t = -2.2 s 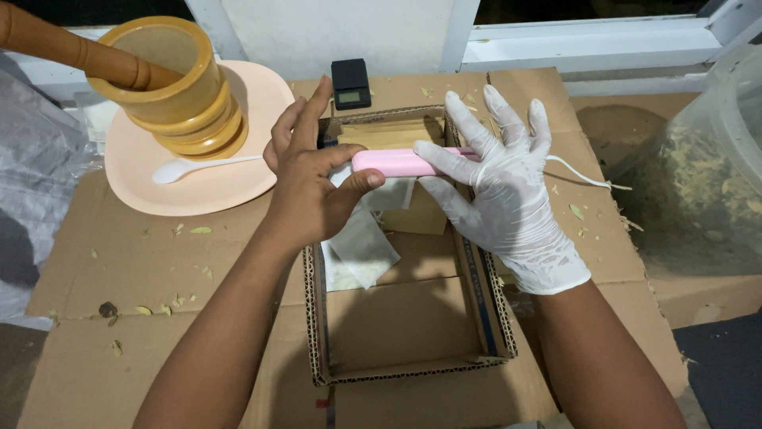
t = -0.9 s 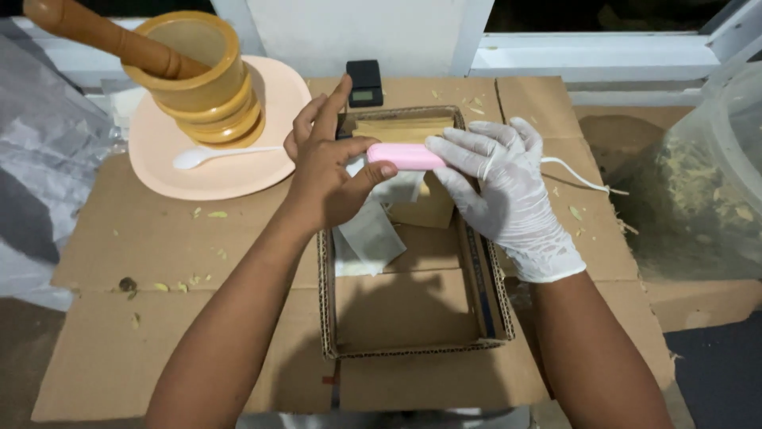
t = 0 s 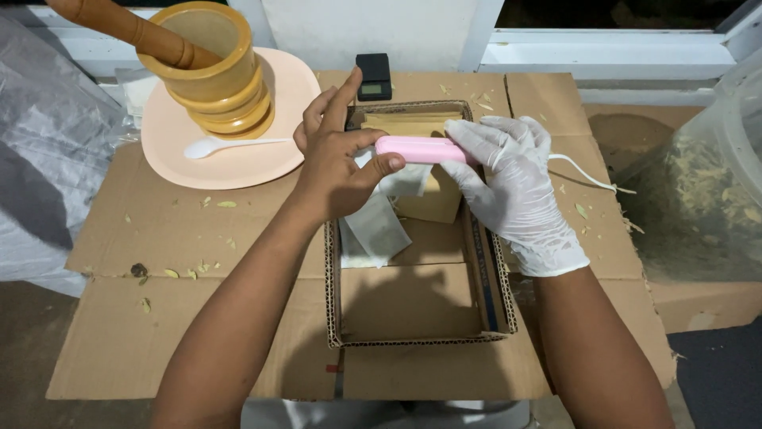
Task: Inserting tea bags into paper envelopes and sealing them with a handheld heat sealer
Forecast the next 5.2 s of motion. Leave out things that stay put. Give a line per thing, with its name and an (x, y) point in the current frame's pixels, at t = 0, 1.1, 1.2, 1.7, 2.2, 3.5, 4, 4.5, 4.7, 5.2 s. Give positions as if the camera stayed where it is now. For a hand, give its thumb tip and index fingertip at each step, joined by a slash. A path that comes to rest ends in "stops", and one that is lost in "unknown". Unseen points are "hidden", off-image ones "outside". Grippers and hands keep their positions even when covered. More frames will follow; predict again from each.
pink handheld heat sealer: (443, 150) (443, 151) (442, 151) (443, 152) (444, 152) (459, 160) stops
white tea bag: (406, 179) (407, 180) (407, 180) (407, 180) (407, 180) (423, 187) (422, 186) (422, 186) (422, 185) (420, 211)
left hand: (405, 160)/(400, 148) (404, 160)/(401, 150) (404, 161)/(402, 149) (404, 160)/(400, 158) (405, 161)/(401, 152) (413, 173)/(403, 153) stops
right hand: (444, 162)/(452, 129) (445, 165)/(447, 134) (444, 165)/(448, 136) (446, 164)/(448, 136) (446, 164)/(452, 134) (465, 170)/(466, 143) stops

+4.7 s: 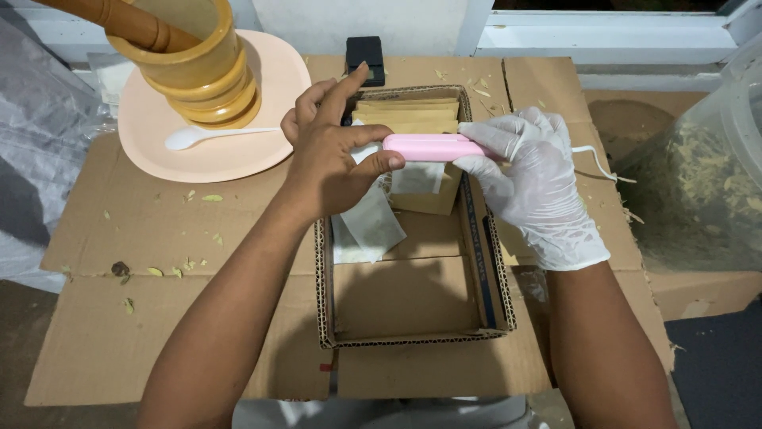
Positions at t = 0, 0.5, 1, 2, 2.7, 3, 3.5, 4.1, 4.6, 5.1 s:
pink handheld heat sealer: (455, 147) (456, 145) (491, 141) (593, 216) (611, 205) (607, 217) stops
white tea bag: (418, 175) (418, 205) stops
brown paper envelope: hidden hidden (522, 229) (522, 229) (546, 212) (564, 173) (405, 135) (403, 137) (403, 129) (402, 120)
left hand: (407, 160)/(398, 138) (407, 161)/(398, 137) (432, 158)/(423, 92) (515, 213)/(528, 162) (548, 164)/(546, 163) (545, 119)/(540, 116) (361, 129)/(342, 102) (364, 139)/(343, 110) (390, 134)/(381, 132) (374, 116)/(342, 51)
right hand: (461, 161)/(460, 130) (459, 160)/(462, 126) (485, 166)/(494, 119) (579, 228)/(610, 216) (560, 206)/(579, 168) (579, 201)/(610, 155) (465, 123)/(472, 80) (452, 128)/(458, 83) (442, 135)/(469, 71) (437, 138)/(422, 95)

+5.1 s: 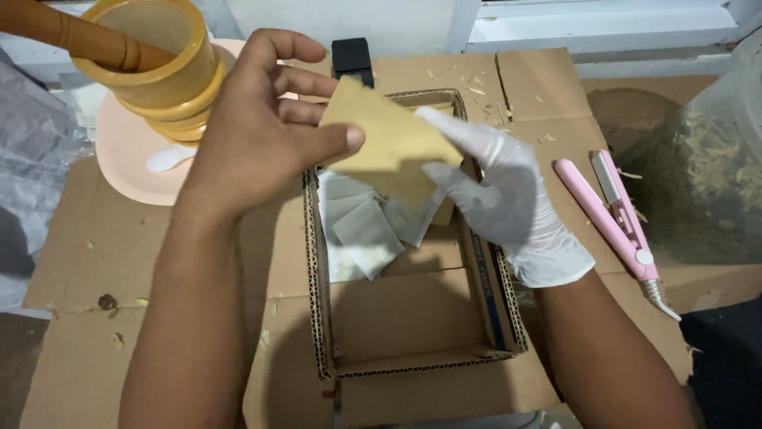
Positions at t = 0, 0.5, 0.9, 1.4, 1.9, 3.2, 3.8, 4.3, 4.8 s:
brown paper envelope: (388, 142) (362, 166) (377, 157) (393, 167) (393, 166) (394, 179) (396, 176) (398, 178) (395, 162)
left hand: (358, 134)/(320, 66) (350, 167)/(332, 137) (406, 213)/(392, 107) (402, 220)/(420, 153) (409, 208)/(414, 155) (407, 206)/(413, 151) (396, 197)/(399, 147) (402, 205)/(404, 161) (408, 206)/(393, 123)
right hand: (428, 156)/(409, 108) (426, 163)/(438, 99) (424, 157)/(438, 100) (424, 161)/(431, 115) (422, 162)/(429, 114) (410, 165)/(423, 110) (406, 175)/(412, 127) (405, 179)/(417, 108) (416, 163)/(452, 79)

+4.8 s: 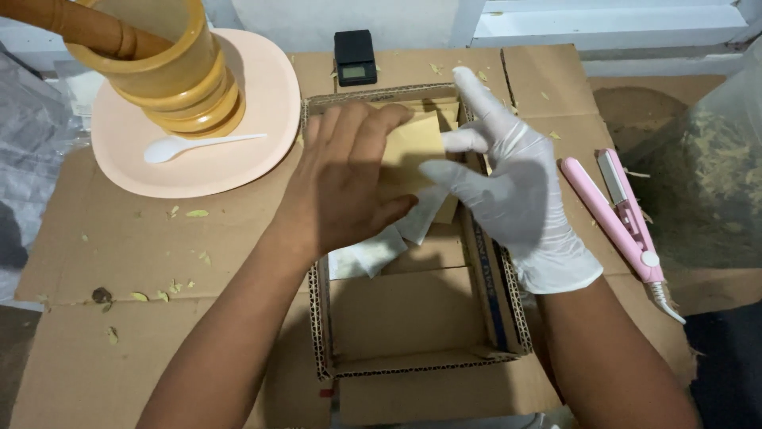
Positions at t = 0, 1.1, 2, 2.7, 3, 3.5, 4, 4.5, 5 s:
brown paper envelope: (402, 155) (411, 146) (389, 150) (387, 154) (389, 155) (394, 151) (403, 167) (395, 165) (392, 168)
left hand: (414, 201)/(401, 114) (396, 201)/(382, 104) (366, 207)/(372, 95) (365, 209)/(372, 106) (395, 213)/(387, 100) (410, 210)/(401, 88) (441, 219)/(394, 148) (420, 221)/(390, 142) (420, 226)/(387, 146)
right hand: (425, 156)/(464, 69) (445, 148)/(464, 69) (412, 177)/(451, 50) (414, 178)/(433, 72) (414, 174)/(421, 77) (419, 176)/(455, 57) (424, 167)/(454, 61) (440, 181)/(442, 90) (441, 179)/(424, 90)

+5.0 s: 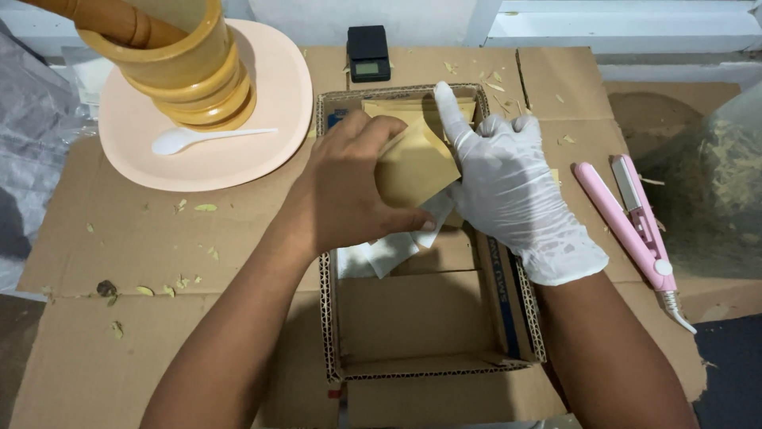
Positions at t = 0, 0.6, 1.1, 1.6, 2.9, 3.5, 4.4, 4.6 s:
white tea bag: (436, 212) (461, 145) (472, 118) (478, 120) (477, 128) (457, 134) (447, 129) (446, 130)
left hand: (438, 228)/(406, 145) (439, 225)/(403, 142) (432, 223)/(401, 147) (431, 225)/(399, 145) (435, 233)/(404, 130) (434, 227)/(401, 127) (440, 221)/(402, 121) (437, 221)/(400, 120)
right hand: (456, 180)/(445, 90) (470, 157)/(457, 149) (516, 105)/(515, 74) (524, 103)/(525, 76) (499, 111)/(504, 87) (454, 135)/(453, 104) (462, 144)/(456, 123) (458, 146)/(453, 127)

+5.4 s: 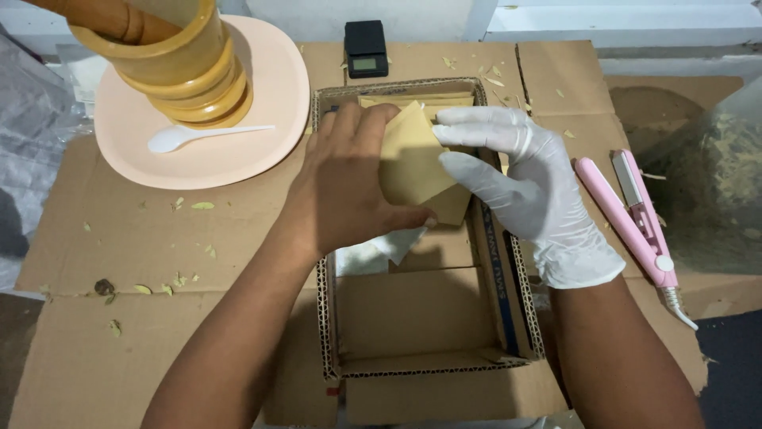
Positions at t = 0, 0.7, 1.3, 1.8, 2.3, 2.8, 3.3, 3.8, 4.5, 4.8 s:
brown paper envelope: (412, 160) (414, 164) (415, 158) (402, 175) (403, 171) (406, 178) (414, 176) (409, 176) (418, 185) (417, 180)
left hand: (436, 220)/(396, 115) (434, 225)/(403, 114) (444, 215)/(394, 109) (433, 188)/(418, 149) (432, 180)/(400, 136) (432, 190)/(414, 158) (437, 189)/(412, 167) (432, 194)/(426, 151) (427, 190)/(391, 196) (426, 182)/(404, 182)
right hand: (446, 158)/(441, 133) (436, 179)/(443, 155) (441, 175)/(449, 147) (437, 164)/(435, 167) (434, 166)/(428, 162) (427, 167)/(418, 174) (433, 167)/(426, 163) (435, 163)/(429, 160) (426, 179)/(418, 166) (434, 169)/(428, 163)

